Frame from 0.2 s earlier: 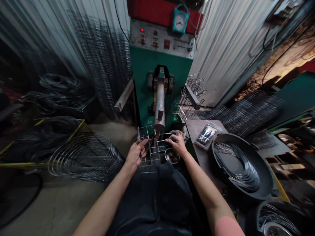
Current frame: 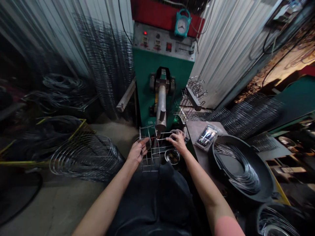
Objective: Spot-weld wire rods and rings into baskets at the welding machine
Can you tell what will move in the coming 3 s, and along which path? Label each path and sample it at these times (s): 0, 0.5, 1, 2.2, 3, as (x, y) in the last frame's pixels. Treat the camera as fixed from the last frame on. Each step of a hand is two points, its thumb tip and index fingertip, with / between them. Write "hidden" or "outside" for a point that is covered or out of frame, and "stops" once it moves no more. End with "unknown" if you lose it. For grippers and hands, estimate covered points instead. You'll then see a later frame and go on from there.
round wire basket: (150, 149) (146, 155) (143, 196) (148, 234) (155, 209)
U-shaped wire rod: (171, 132) (172, 141) hidden hidden hidden
left hand: (150, 140)/(147, 140) (146, 148)/(141, 150) (110, 164)/(106, 152) (141, 155)/(150, 147) (150, 143)/(154, 139)
right hand: (166, 137)/(169, 140) (168, 149)/(169, 146) (166, 164)/(166, 164) (167, 155)/(161, 148) (167, 143)/(163, 141)

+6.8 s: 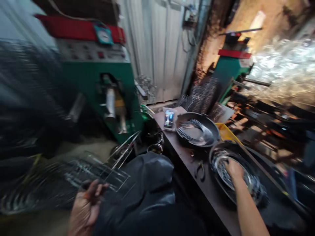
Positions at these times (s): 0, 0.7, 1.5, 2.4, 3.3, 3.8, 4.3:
round wire basket: hidden (98, 178) (104, 165) (98, 161) hidden hidden (114, 176)
right hand: (221, 161)/(221, 162) (122, 143)/(125, 148) (119, 133)/(122, 137) (126, 156)/(126, 158) unknown

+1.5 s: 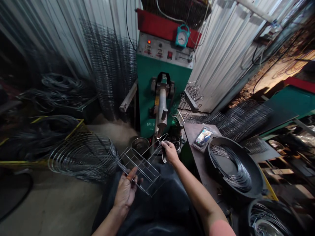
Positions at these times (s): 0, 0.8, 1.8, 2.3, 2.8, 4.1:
round wire basket: (139, 170) (136, 165) hidden hidden (147, 192) (137, 190)
right hand: (161, 142)/(161, 146) (160, 171)/(158, 171) unknown

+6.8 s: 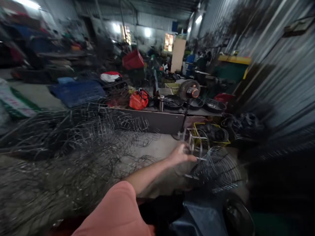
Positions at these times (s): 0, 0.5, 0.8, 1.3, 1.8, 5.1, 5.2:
round wire basket: hidden hidden hidden (226, 167) (263, 192) hidden outside
left hand: (195, 159)/(190, 149) (121, 104)/(98, 90) (166, 130)/(164, 120) (226, 187)/(229, 184) (260, 177)/(258, 175) unknown

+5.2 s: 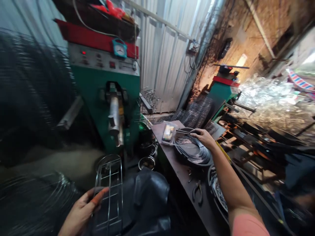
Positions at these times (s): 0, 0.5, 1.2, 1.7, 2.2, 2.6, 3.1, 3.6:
round wire basket: (108, 195) (99, 175) (107, 165) (107, 163) (106, 162) (105, 162) (108, 160) (108, 157)
U-shaped wire rod: (186, 132) (144, 146) (137, 144) (136, 141) (137, 140) (148, 142) (137, 137) (136, 136)
left hand: (107, 191)/(105, 189) (101, 164)/(100, 165) (107, 154)/(105, 156) (107, 151)/(106, 153) (108, 149)/(105, 152) (104, 150)/(102, 153) (108, 149)/(104, 152) (107, 146)/(104, 149)
right hand: (190, 133)/(189, 134) (147, 145)/(147, 146) (139, 142)/(140, 144) (138, 140)/(140, 142) (138, 139)/(138, 141) (157, 146)/(156, 146) (138, 144)/(135, 144) (137, 142)/(134, 143)

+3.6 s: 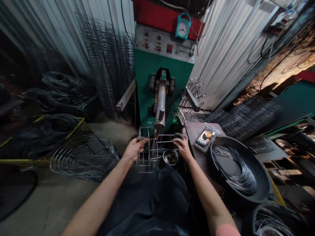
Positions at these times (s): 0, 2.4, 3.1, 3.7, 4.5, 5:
round wire basket: (148, 149) (149, 194) (138, 188) (140, 171) (147, 155) (147, 155)
U-shaped wire rod: (174, 135) outside (167, 187) (164, 166) (167, 147) (167, 145)
U-shaped wire rod: hidden (205, 187) (166, 179) (165, 156) (166, 140) (166, 139)
left hand: (149, 140)/(145, 140) (127, 220)/(126, 205) (132, 194)/(131, 188) (144, 165)/(139, 153) (150, 145)/(145, 142) (151, 143)/(145, 142)
right hand: (174, 142)/(171, 142) (206, 165)/(196, 163) (167, 181)/(165, 178) (165, 154)/(165, 157) (165, 138)/(167, 142) (165, 139)/(167, 139)

